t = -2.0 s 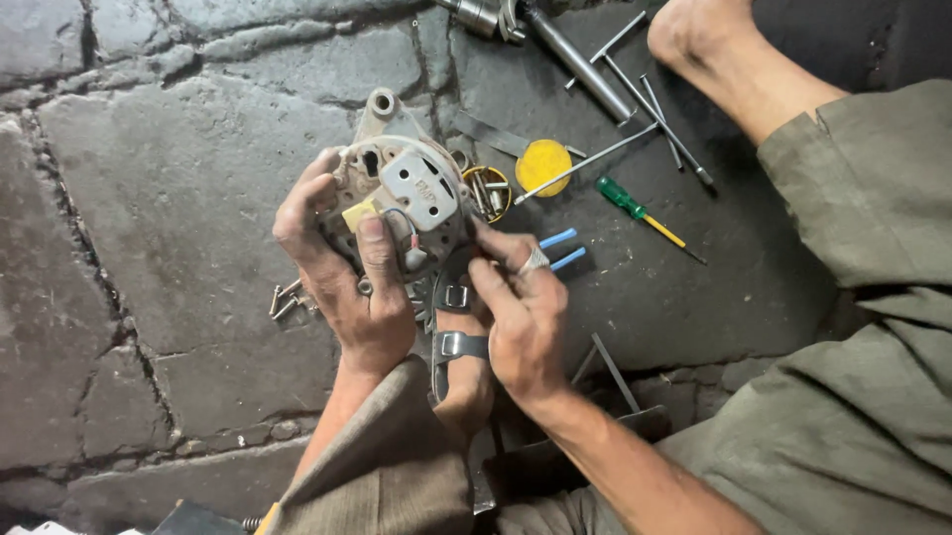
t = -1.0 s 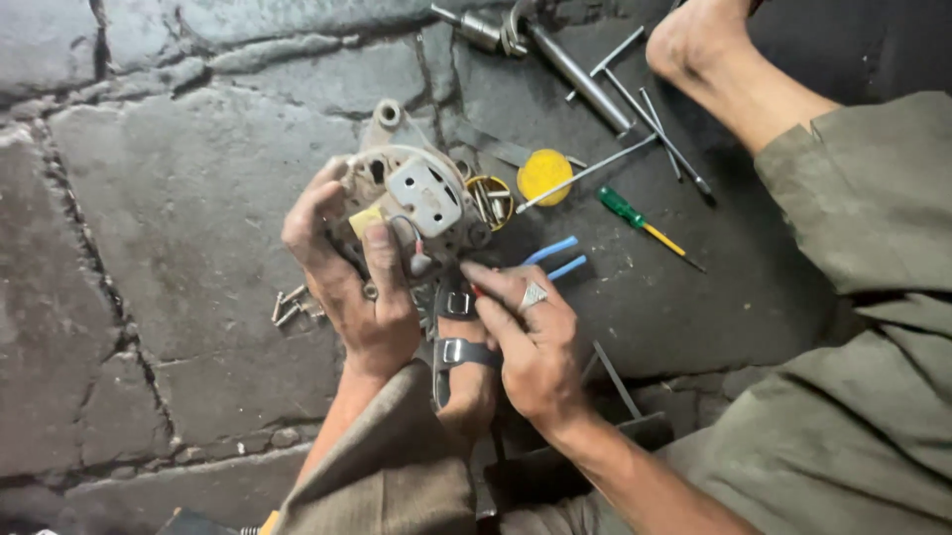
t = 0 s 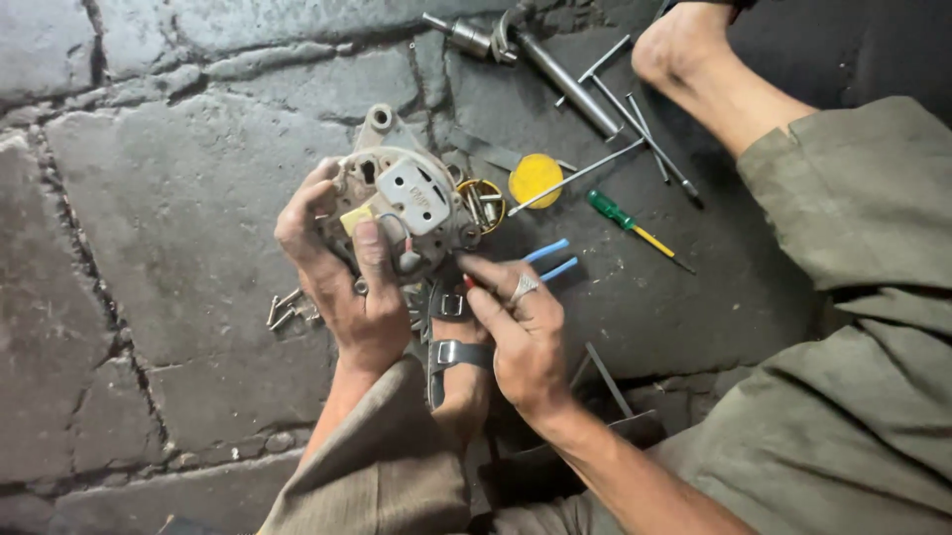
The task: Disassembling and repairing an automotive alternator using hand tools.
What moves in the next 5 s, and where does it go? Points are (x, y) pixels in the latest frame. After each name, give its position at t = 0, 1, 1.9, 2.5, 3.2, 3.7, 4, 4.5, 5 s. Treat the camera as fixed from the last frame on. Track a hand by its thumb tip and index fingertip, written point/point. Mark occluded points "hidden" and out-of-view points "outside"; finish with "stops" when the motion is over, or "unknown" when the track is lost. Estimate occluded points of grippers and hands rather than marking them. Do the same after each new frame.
small red-handled brush: (469, 281) (466, 274) (472, 279) (474, 290) (472, 280) (473, 280) (475, 289) (478, 291) (483, 304)
right hand: (479, 290)/(468, 261) (469, 279)/(462, 243) (468, 266)/(461, 236) (468, 270)/(460, 240) (470, 268)/(464, 240) (471, 266)/(463, 237) (470, 269)/(464, 240) (480, 269)/(469, 242) (482, 277)/(472, 250)

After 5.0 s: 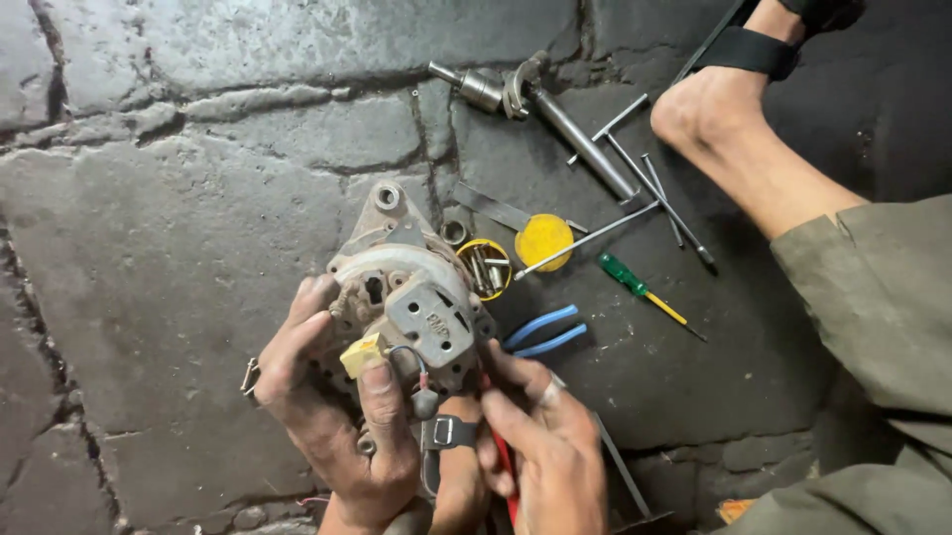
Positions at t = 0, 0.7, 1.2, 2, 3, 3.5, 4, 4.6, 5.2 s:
grey metal alternator: (402, 320) (391, 331) (387, 344) (378, 342) (385, 342) stops
small red-handled brush: (494, 424) (483, 362) (494, 416) (475, 443) (478, 417) (466, 423) (487, 430) (483, 436) (490, 424)
left hand: (371, 356)/(317, 320) (407, 372)/(315, 329) (461, 391)/(284, 336) (434, 385)/(255, 361) (447, 385)/(300, 308) (447, 377)/(303, 306) stops
right hand: (495, 392)/(482, 353) (485, 376)/(476, 335) (498, 432)/(482, 386) (488, 449)/(471, 407) (496, 432)/(468, 392) (504, 454)/(460, 412) (495, 429)/(467, 402) (492, 430)/(463, 404) (497, 421)/(470, 389)

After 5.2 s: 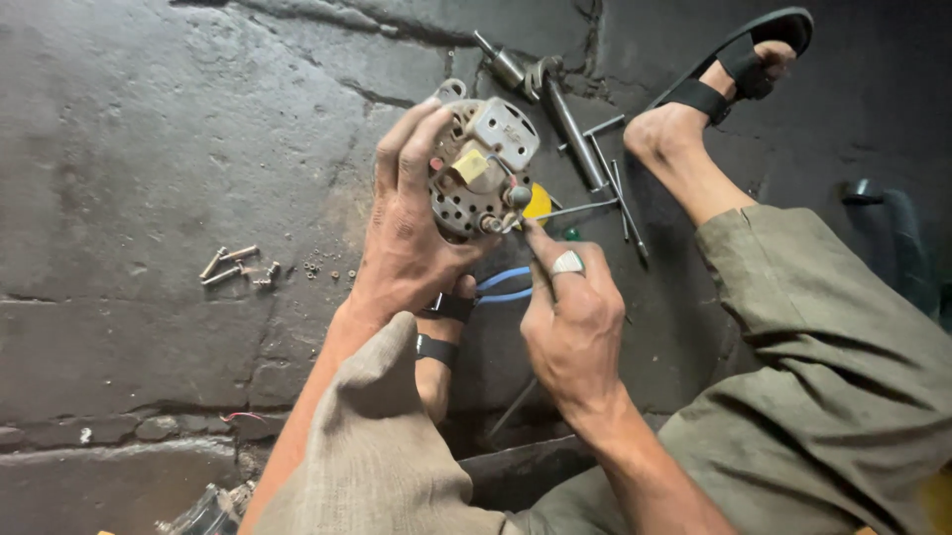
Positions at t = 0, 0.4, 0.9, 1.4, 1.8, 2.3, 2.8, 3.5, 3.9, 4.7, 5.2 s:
small red-handled brush: (534, 259) (539, 247) (538, 253) (539, 256) (547, 248) (536, 246) (531, 246) (528, 240) (527, 231) (521, 240) (521, 239)
left hand: (493, 229)/(443, 110) (501, 227)/(441, 112) (500, 227)/(440, 112) (497, 228)/(442, 108) (499, 229)/(442, 113) (506, 221)/(441, 108) (499, 229)/(441, 111) (505, 226)/(441, 114) (505, 224)/(435, 118) (505, 229)/(442, 111) (450, 242)/(453, 92)
right hand: (537, 261)/(530, 222) (540, 261)/(535, 217) (543, 260)/(536, 217) (540, 259)/(534, 217) (544, 249)/(542, 206) (538, 252)/(539, 211) (530, 256)/(531, 218) (528, 248)/(532, 214) (526, 248)/(530, 214) (520, 255)/(522, 225) unknown

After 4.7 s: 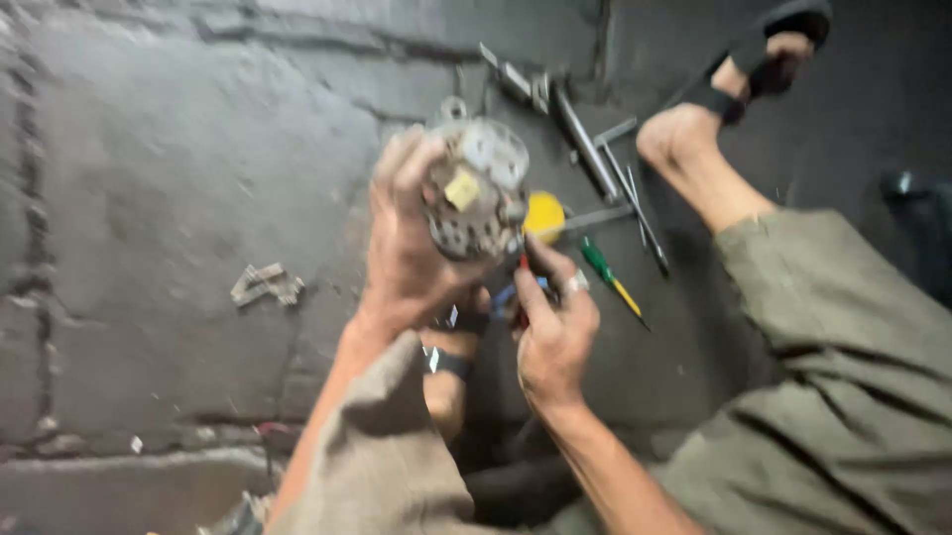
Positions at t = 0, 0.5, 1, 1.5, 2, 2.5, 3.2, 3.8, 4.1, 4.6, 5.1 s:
grey metal alternator: (470, 189) (475, 198) (473, 208) (486, 203) stops
small red-handled brush: (524, 262) (523, 260) (522, 259) (522, 258) (532, 253) (528, 244) (542, 242) (542, 248) (533, 248) (522, 245) (530, 254)
left hand: (506, 252)/(434, 148) (451, 267)/(445, 129) (436, 231)/(536, 179) (459, 281)/(530, 146) (468, 269)/(530, 141) (466, 268)/(531, 142) (462, 272)/(542, 153) (457, 273)/(539, 154) (460, 275)/(540, 156) (458, 277)/(534, 158) (448, 272)/(531, 160)

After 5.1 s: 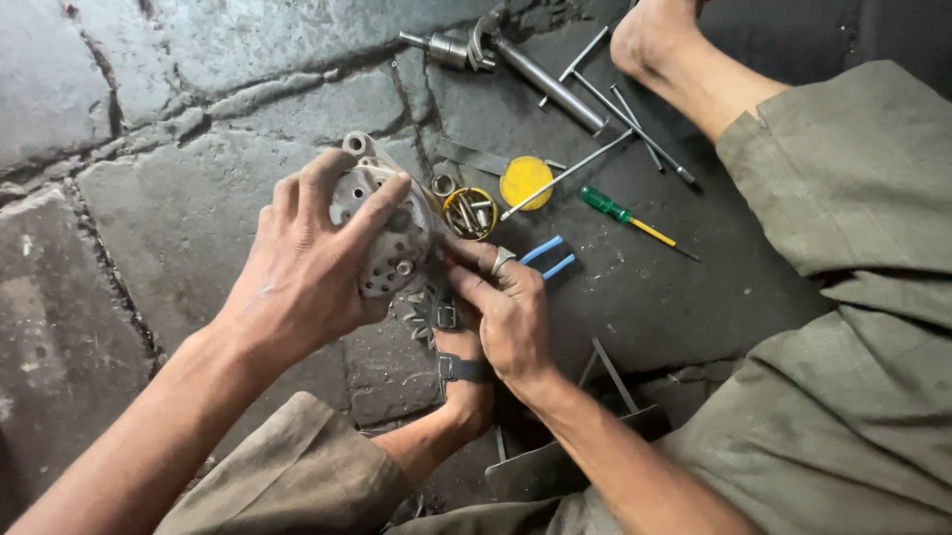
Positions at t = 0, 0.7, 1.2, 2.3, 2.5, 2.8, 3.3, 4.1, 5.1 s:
small red-handled brush: (449, 263) (446, 261) (450, 284) (451, 286) (456, 271) (451, 269) (474, 279) (469, 286) (443, 294)
left hand: (373, 308)/(398, 177) (381, 303)/(398, 173) (390, 302)/(390, 168) (401, 298)/(380, 162) (398, 295)/(377, 160) (404, 296)/(381, 165) (402, 299)/(381, 164) (398, 298)/(384, 161) (367, 282)/(392, 162)
right hand: (458, 266)/(441, 235) (457, 272)/(440, 240) (459, 288)/(447, 252) (457, 299)/(441, 267) (463, 282)/(444, 245) (454, 277)/(443, 246) (468, 278)/(445, 249) (466, 286)/(441, 255) (437, 294)/(428, 272)

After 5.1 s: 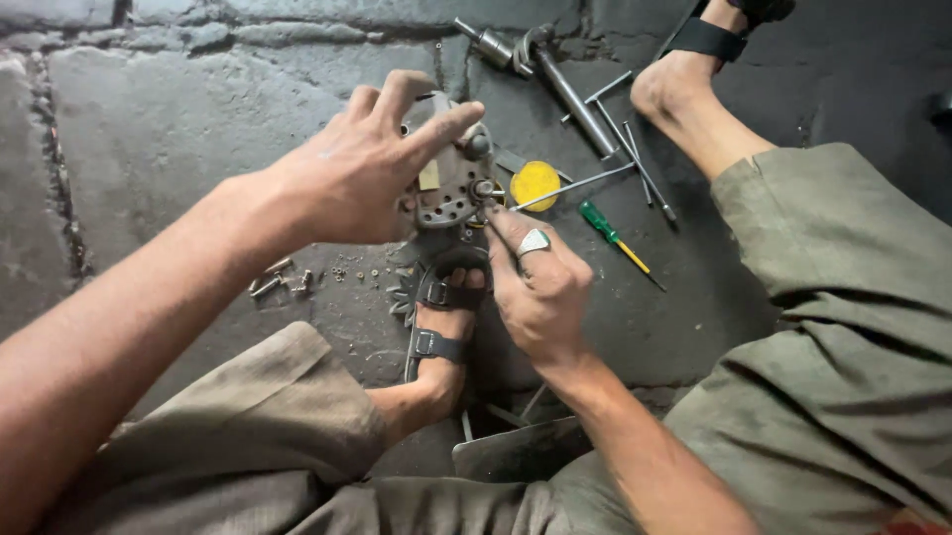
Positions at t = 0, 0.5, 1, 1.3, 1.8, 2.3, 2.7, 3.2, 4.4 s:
small red-handled brush: (497, 235) (492, 225) (488, 221) (488, 214) (487, 224) (493, 227) (501, 218) (493, 214) (503, 221)
left hand: (407, 218)/(477, 103) (410, 237)/(471, 109) (416, 234)/(471, 108) (417, 232)/(471, 108) (412, 237)/(469, 107) (413, 230)/(471, 103) (417, 231)/(471, 108) (410, 232)/(467, 109) (434, 248)/(478, 91)

